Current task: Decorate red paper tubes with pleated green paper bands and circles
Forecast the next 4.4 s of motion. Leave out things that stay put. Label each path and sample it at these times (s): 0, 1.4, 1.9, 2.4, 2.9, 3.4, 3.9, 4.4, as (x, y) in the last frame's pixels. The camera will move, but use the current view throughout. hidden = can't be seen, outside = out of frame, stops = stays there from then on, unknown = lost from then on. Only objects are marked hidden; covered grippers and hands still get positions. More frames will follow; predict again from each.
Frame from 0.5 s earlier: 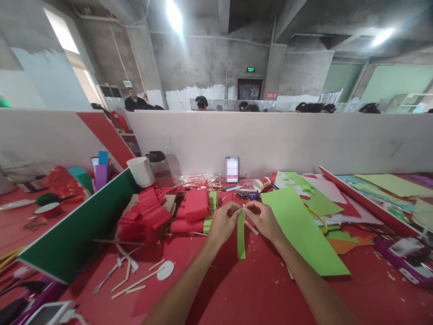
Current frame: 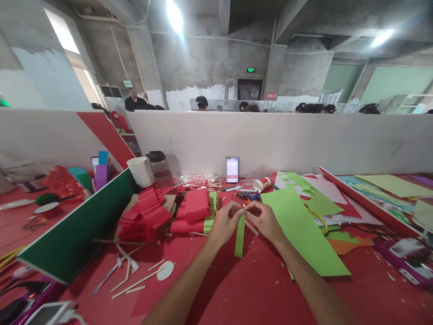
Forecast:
narrow green paper strip: (239, 235) (244, 240) (243, 231) (245, 231) (244, 232) (249, 231) (249, 234) (245, 231)

